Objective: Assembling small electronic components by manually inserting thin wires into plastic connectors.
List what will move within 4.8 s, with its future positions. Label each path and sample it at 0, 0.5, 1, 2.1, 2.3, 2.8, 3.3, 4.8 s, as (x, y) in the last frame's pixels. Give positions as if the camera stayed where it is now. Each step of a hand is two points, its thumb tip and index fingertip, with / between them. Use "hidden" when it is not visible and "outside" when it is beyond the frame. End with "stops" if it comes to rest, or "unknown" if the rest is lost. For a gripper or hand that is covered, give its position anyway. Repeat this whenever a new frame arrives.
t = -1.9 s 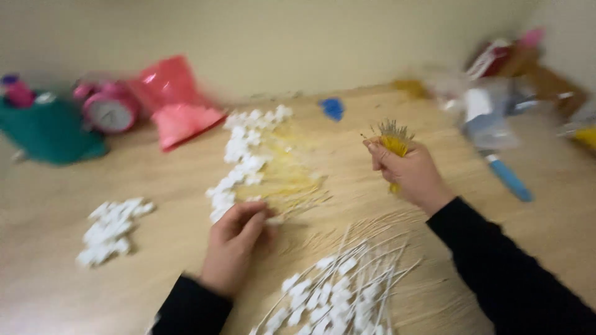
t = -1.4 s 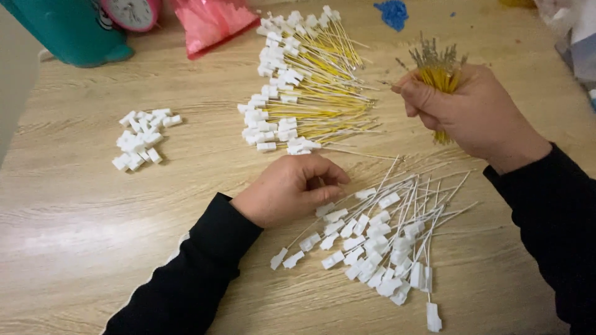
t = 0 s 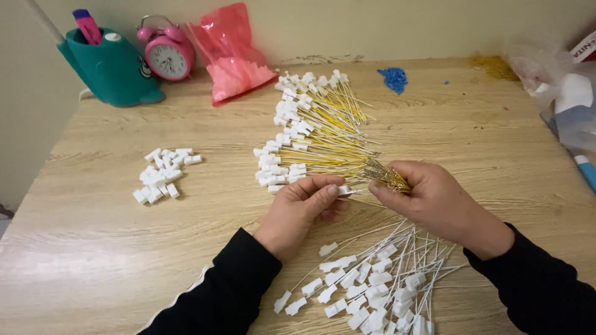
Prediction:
bundle of yellow wires: (391, 178) (392, 178) (390, 181) (378, 189) (376, 191) (374, 192) (375, 188) (396, 168)
white connector with wire: (328, 249) (328, 249) (328, 249) (328, 249) (328, 249) (328, 249) (328, 249) (331, 188)
right hand: (380, 189)/(379, 192) (374, 187)/(374, 195) (376, 189)/(373, 184) (362, 196)/(358, 189) (361, 201)/(361, 190) (357, 204)/(357, 191) (369, 200)/(357, 191) (378, 180)/(375, 183)

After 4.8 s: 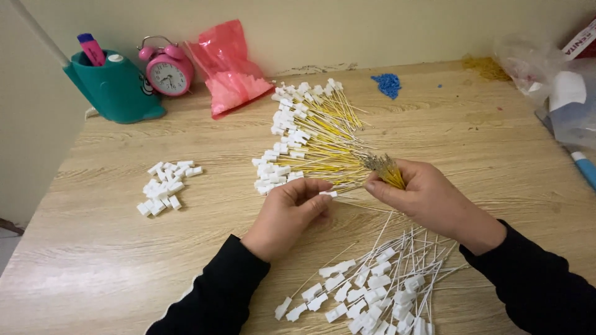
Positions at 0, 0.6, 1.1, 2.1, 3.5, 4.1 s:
bundle of yellow wires: (389, 173) (382, 180) (378, 184) (375, 186) (365, 196) (460, 129)
white connector with wire: (328, 195) (330, 196) (332, 195) (331, 197) (336, 202) (310, 184)
left hand: (331, 201)/(333, 189) (331, 199)/(334, 185) (331, 196)/(334, 183) (330, 199)/(331, 181) (337, 204)/(335, 190) (313, 188)/(312, 179)
right hand: (373, 186)/(370, 188) (369, 194)/(371, 201) (369, 196)/(367, 194) (368, 199)/(364, 193) (358, 208)/(350, 198) (434, 125)/(424, 133)

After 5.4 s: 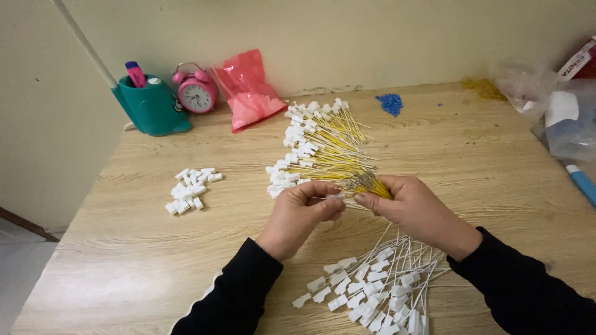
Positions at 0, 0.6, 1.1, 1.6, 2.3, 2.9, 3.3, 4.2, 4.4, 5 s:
bundle of yellow wires: (373, 185) (368, 191) (367, 195) (377, 194) (377, 197) (372, 202) stops
white connector with wire: (335, 196) (342, 204) (345, 212) (339, 204) (339, 206) (339, 207) stops
right hand: (356, 199)/(367, 212) (348, 197)/(355, 210) (350, 201)/(351, 205) (364, 207)/(363, 206) (367, 206)/(369, 211) (365, 214)/(363, 206) (367, 218)/(360, 207) (364, 211)/(362, 214) (362, 214)/(363, 216) (360, 209)/(365, 219)

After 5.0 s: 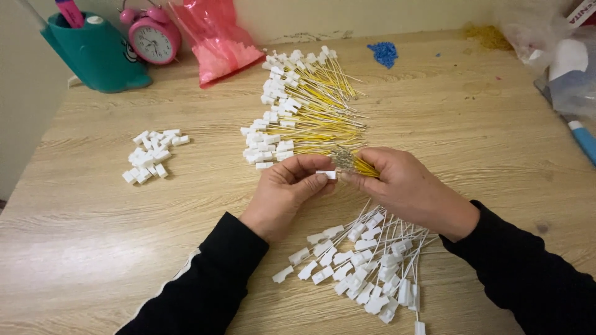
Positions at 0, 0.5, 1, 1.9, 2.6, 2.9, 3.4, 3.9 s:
bundle of yellow wires: (359, 165) (358, 164) (355, 167) (469, 87) (429, 107) (379, 154) (372, 154) (364, 159)
white connector with wire: (326, 175) (328, 177) (330, 179) (304, 165) (304, 165) (304, 165) hidden hidden
white connector with wire: (332, 232) (332, 232) (332, 232) hidden (318, 224) (322, 220) (329, 173) (328, 174)
left hand: (328, 177)/(329, 160) (330, 179)/(331, 162) (332, 180)/(331, 162) (353, 239)/(349, 215) (330, 230)/(323, 226) (331, 222)/(329, 219) (333, 174)/(337, 167) (331, 173)/(334, 173)
right hand: (349, 172)/(354, 183) (350, 174)/(356, 186) (347, 179)/(355, 185) (446, 83)/(434, 91) (405, 114)/(397, 101) (359, 162)/(373, 181) (359, 167)/(364, 176) (349, 172)/(349, 171)

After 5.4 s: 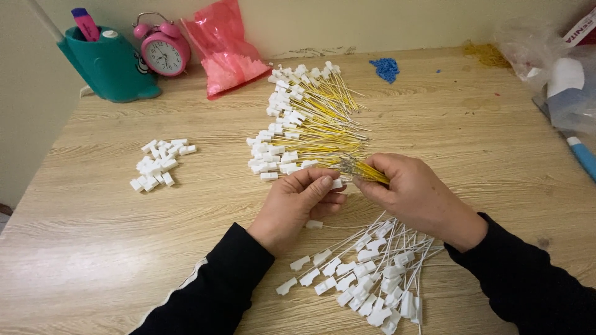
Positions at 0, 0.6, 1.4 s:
right hand: (361, 184)/(356, 180) (358, 188)/(354, 177) (352, 188)/(359, 195)

